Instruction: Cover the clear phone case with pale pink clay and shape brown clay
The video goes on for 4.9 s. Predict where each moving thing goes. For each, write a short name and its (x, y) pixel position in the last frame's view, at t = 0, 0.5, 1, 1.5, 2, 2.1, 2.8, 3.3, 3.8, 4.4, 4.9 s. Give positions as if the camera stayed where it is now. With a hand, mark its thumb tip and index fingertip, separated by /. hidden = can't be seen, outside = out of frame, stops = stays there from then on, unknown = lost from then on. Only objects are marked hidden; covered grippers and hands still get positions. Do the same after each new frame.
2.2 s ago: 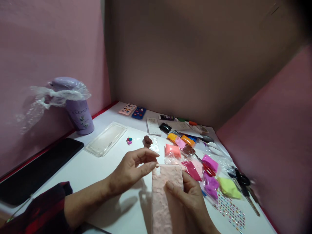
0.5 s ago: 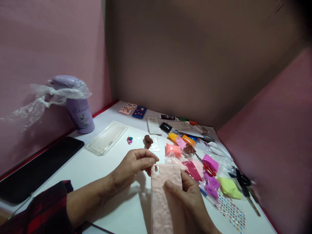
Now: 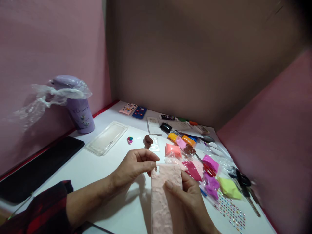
phone case covered in pale pink clay: (167, 201) (167, 202) (168, 199) (168, 199) (165, 191) (160, 186) (156, 185) (155, 185) (161, 194) (161, 190) (161, 190)
blue sculpting tool: (203, 192) (203, 192) (203, 192) (203, 192) (203, 192) (203, 192) (201, 188) (199, 186) (172, 169) (166, 171) (165, 174)
left hand: (159, 164)/(158, 160) (159, 162)/(159, 160) (158, 168)/(160, 168) (159, 165)/(159, 168) (156, 158)/(154, 163) (153, 154)/(153, 159) (151, 152)/(152, 155) (150, 152)/(152, 154) (155, 157)/(155, 163) (153, 154)/(152, 161) (154, 156)/(152, 162)
right hand: (170, 179)/(166, 166) (170, 179)/(166, 163) (172, 178)/(166, 165) (172, 178)/(166, 166) (193, 165)/(189, 159) (197, 162)/(193, 160) (201, 184)/(193, 183) (210, 186)/(208, 191) (174, 174)/(170, 179) (168, 183)/(165, 182) (167, 186)/(163, 186)

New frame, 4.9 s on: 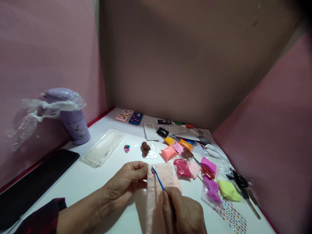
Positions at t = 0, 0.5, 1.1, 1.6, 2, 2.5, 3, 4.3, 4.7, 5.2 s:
blue sculpting tool: (162, 187) (162, 188) (160, 189) (160, 190) (161, 189) (161, 189) (161, 189) (163, 190) (161, 190) (170, 186)
right hand: (166, 196)/(163, 197) (164, 198)/(161, 198) (162, 200)/(161, 208) (162, 200)/(162, 210) (163, 200)/(162, 205) (163, 201)/(163, 209) (162, 201)/(162, 209) (163, 196)/(164, 207) (161, 199)/(161, 207) (171, 196)/(169, 190)

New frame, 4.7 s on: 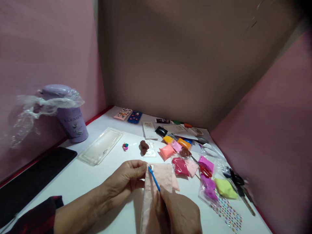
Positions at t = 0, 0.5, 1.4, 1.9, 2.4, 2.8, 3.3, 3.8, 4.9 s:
phone case covered in pale pink clay: (156, 201) (157, 201) (155, 197) (159, 199) (161, 205) (159, 208) (159, 207) (162, 200) (162, 184)
blue sculpting tool: (158, 188) (167, 182) (178, 165) hidden hidden hidden hidden hidden (201, 192)
left hand: (151, 164)/(149, 169) (150, 164)/(150, 170) (148, 161)/(149, 164) (148, 161)/(151, 168) (150, 167)/(151, 162) (152, 170)/(149, 164) (152, 169)/(150, 163) (152, 175)/(154, 169) (149, 172)/(150, 170)
right hand: (158, 197)/(159, 204) (169, 193)/(166, 188) (181, 169)/(179, 160) (172, 176)/(170, 177) (172, 176)/(170, 177) (168, 181)/(169, 181) (169, 179)/(169, 180) (173, 175)/(170, 175) (183, 169)/(175, 169)

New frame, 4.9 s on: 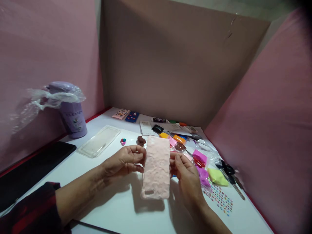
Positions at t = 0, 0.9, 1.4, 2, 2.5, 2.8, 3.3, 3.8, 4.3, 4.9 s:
phone case covered in pale pink clay: (157, 167) (141, 173) (135, 165) (146, 182) (149, 186) stops
left hand: (145, 155)/(146, 155) (142, 151)/(142, 151) (135, 148)/(133, 146) (143, 162)/(143, 157) (144, 163)/(148, 159) (142, 165)/(147, 159) (143, 165)/(146, 159) (142, 158)/(144, 162) (139, 151)/(138, 160) (139, 148)/(136, 159)
right hand: (176, 153)/(169, 155) (165, 164)/(161, 164) (167, 170)/(161, 165) (168, 166)/(165, 164) (169, 167)/(164, 167) (168, 165)/(165, 166) (169, 165)/(166, 161) (169, 164)/(165, 163) (168, 161)/(166, 161) (167, 162)/(164, 163)

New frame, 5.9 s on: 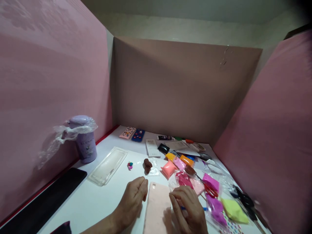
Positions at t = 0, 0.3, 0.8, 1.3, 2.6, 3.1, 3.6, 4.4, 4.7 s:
lump of brown clay: (147, 166) (147, 166) (147, 166) (147, 166) (149, 163) (146, 160) (155, 166) (166, 185) (166, 187)
left hand: (148, 179)/(144, 196) (147, 180)/(144, 196) (146, 181)/(149, 186) (147, 169)/(148, 175) (150, 166)/(152, 165) (146, 154)/(147, 159) (153, 161)/(154, 165) (168, 183)/(168, 182) (169, 182)/(165, 185)
right hand: (175, 199)/(172, 200) (175, 199)/(172, 200) (169, 192)/(169, 200) (176, 193)/(171, 197) (180, 183)/(181, 197) (179, 184)/(181, 198) (177, 187)/(175, 186) (173, 189)/(168, 180) (172, 191)/(167, 184)

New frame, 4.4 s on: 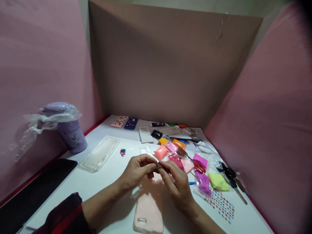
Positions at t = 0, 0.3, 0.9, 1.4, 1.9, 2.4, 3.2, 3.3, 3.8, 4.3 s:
left hand: (158, 165)/(158, 164) (159, 164)/(155, 167) (152, 156)/(155, 161) (158, 164)/(158, 166) (157, 163)/(155, 169) (155, 160)/(157, 161) (157, 168)/(156, 168) stops
right hand: (163, 170)/(159, 162) (162, 171)/(157, 166) (163, 169)/(161, 168) (164, 166)/(163, 174) (164, 167)/(160, 174) (165, 167)/(162, 175) (165, 169)/(160, 174) (165, 168)/(160, 172) (166, 166)/(160, 166) (160, 169)/(160, 172)

